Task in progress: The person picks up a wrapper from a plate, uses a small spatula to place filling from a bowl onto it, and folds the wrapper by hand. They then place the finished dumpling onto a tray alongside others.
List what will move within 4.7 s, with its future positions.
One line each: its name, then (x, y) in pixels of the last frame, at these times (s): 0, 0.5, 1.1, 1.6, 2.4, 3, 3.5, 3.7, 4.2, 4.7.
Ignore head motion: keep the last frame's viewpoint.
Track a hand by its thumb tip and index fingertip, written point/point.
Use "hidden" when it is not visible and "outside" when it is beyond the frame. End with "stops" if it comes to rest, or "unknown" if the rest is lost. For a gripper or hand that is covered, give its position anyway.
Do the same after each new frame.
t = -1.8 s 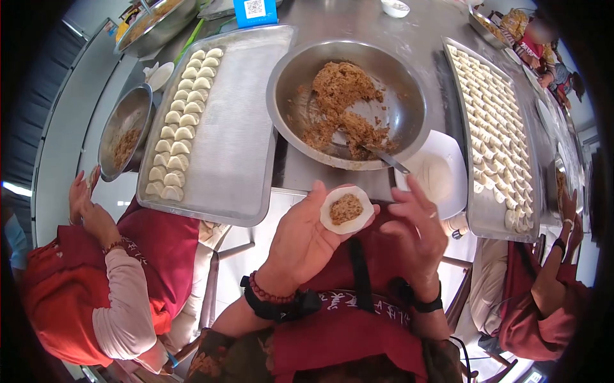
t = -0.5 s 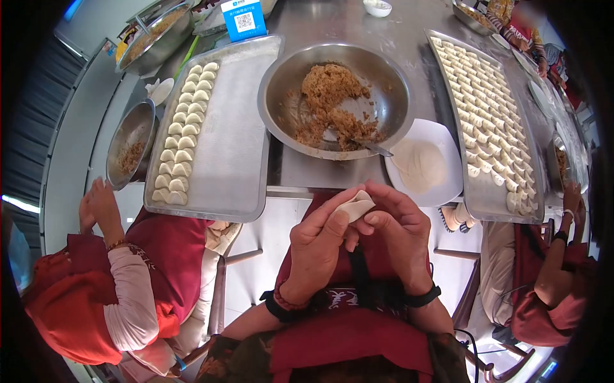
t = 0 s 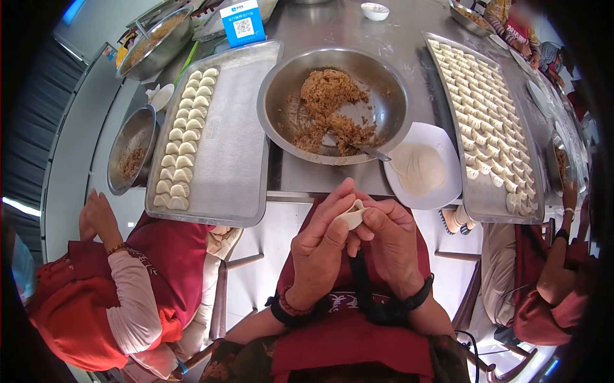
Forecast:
filled dumpling wrapper: (351, 216) (348, 220) (345, 230) (351, 237) (339, 242) (339, 233) (340, 235) (339, 234) (345, 229) (349, 233)
left hand: (340, 222)/(351, 195) (349, 228)/(355, 202) (350, 232)/(351, 198) (337, 223)/(361, 208) (315, 208)/(357, 221) (310, 205)/(357, 213) (321, 202)/(363, 214) (322, 200)/(365, 213) (333, 210)/(362, 213) (331, 209)/(365, 218)
right hand: (370, 211)/(358, 202) (365, 219)/(364, 205) (363, 228)/(359, 216) (356, 239)/(352, 225) (347, 243)/(346, 232) (343, 239)/(342, 227) (343, 243)/(337, 223) (347, 241)/(342, 227) (349, 234)/(349, 226) (351, 235)/(347, 223)

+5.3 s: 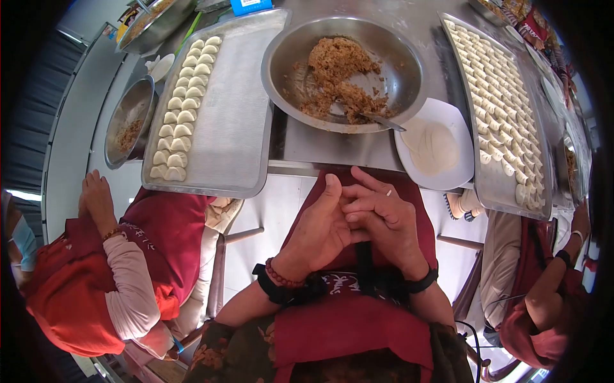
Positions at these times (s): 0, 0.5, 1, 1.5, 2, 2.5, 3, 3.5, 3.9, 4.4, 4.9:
left hand: (326, 177)/(371, 187) (325, 177)/(371, 187) (323, 178)/(371, 185) (320, 177)/(370, 188) (316, 179)/(366, 185) (318, 180)/(363, 181) (319, 177)/(364, 179) (314, 176)/(361, 173) (311, 177)/(354, 169) (321, 171)/(368, 176) (335, 172)/(381, 191)
right hand: (351, 217)/(346, 205) (351, 218)/(346, 204) (349, 218)/(345, 204) (361, 209)/(356, 203) (359, 211)/(355, 200) (362, 208)/(357, 198) (357, 213)/(358, 189) (359, 208)/(362, 180) (363, 205)/(367, 185) (368, 210)/(368, 191) (363, 233)/(359, 224)

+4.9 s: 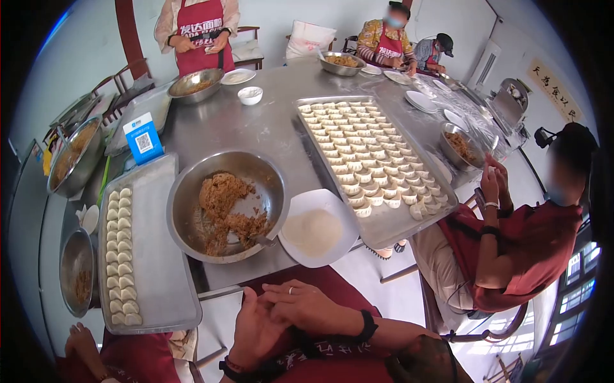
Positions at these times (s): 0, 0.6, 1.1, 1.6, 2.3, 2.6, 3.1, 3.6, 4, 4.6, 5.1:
filled dumpling wrapper: hidden hidden (318, 282) (306, 292) (295, 299) (292, 300) (299, 303) (306, 307) (304, 315) (303, 316) (309, 311)
left hand: (244, 288)/(283, 286) (256, 267)/(304, 277) (272, 261)/(315, 274) (273, 278)/(307, 283) (263, 278)/(298, 286) (261, 280)/(296, 287) (269, 280)/(305, 292) (280, 286)/(315, 303) (276, 287)/(309, 303) (280, 282)/(310, 296) (282, 279)/(317, 291)
right hand: (284, 319)/(276, 316) (300, 301)/(295, 294) (316, 275)/(309, 270) (303, 283)/(300, 278) (304, 304)/(296, 285) (307, 305)/(302, 286) (311, 307)/(301, 288) (314, 308)/(301, 290) (316, 324)/(300, 307) (311, 327)/(299, 314) (312, 323)/(302, 308)

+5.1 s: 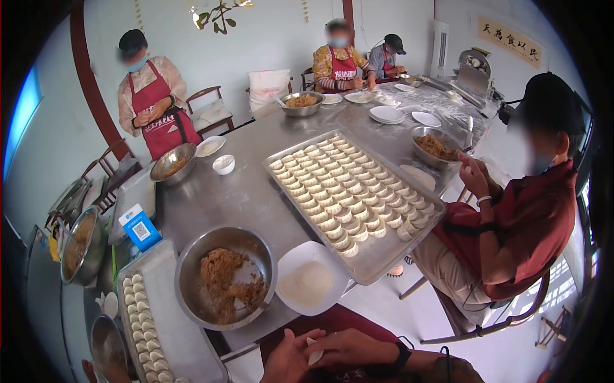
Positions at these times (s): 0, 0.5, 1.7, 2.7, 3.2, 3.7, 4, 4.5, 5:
filled dumpling wrapper: (315, 353) (323, 342) (353, 257) stops
left hand: (285, 332)/(320, 334) (292, 321)/(328, 325) unknown
right hand: (319, 363)/(308, 353) (327, 354)/(316, 339) (355, 266)/(358, 250) (361, 267)/(365, 250) (357, 264)/(357, 260) (354, 261)/(355, 258) (362, 256)/(362, 250) (309, 285)/(308, 277) (311, 278)/(312, 275)

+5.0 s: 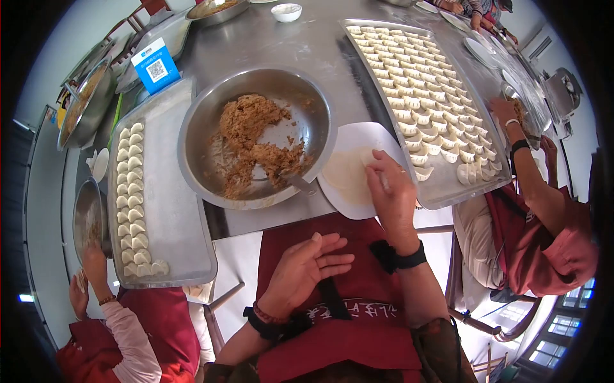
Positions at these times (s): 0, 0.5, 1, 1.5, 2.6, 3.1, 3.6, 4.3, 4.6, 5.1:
round dumpling wrapper: (368, 172) (339, 214) (306, 236) (280, 237) (278, 229) (274, 227) (267, 222) (257, 227) (263, 229) (256, 229)
small metal spatula: (298, 182) (298, 182) (298, 182) (295, 182) (289, 174) (284, 177) (269, 204) (273, 244) (263, 254) (264, 183)
left hand: (314, 235)/(338, 238) (305, 227)/(335, 214) (274, 235)/(293, 218) (244, 232)/(265, 221) (226, 218)/(253, 202) (216, 216)/(245, 197) (204, 217)/(236, 197) (202, 225)/(231, 210) (205, 228)/(239, 212) (198, 219)/(234, 203)
right hand: (371, 171)/(374, 168) (363, 202)/(348, 200) (313, 233)/(311, 226) (301, 196)/(299, 178) (306, 165)/(301, 162) (296, 174)/(292, 170) (292, 210)/(289, 200) (297, 274)/(290, 266) (289, 280)/(284, 274) (290, 195)/(284, 183)

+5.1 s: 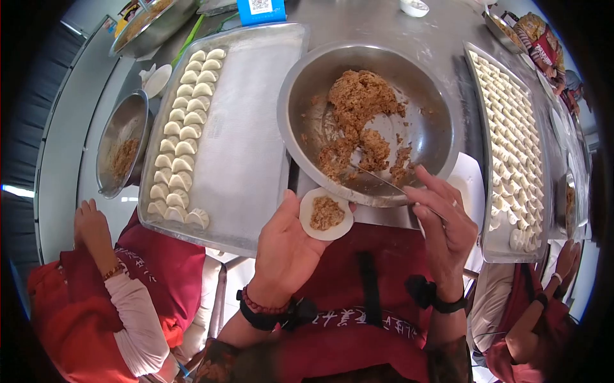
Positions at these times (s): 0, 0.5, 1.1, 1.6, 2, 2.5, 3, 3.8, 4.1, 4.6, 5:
round dumpling wrapper: (326, 214) (331, 210) (326, 213) (329, 212) (329, 211) (327, 215) (329, 219) (331, 225) (342, 230) (361, 248) (374, 264)
small metal spatula: (384, 182) (384, 193) (353, 224) (383, 189) (373, 201) (355, 241) (351, 247) (409, 185) (400, 190) (412, 195) (412, 195)
right hand: (413, 210)/(412, 195) (412, 203)/(409, 194) (380, 265)/(381, 252) (415, 211)/(408, 197) (409, 231)/(405, 221) (377, 281)/(376, 278) (373, 289)/(374, 285) (426, 216)/(430, 205) (417, 206)/(413, 195) (396, 263)/(410, 253) (381, 282)/(388, 276)

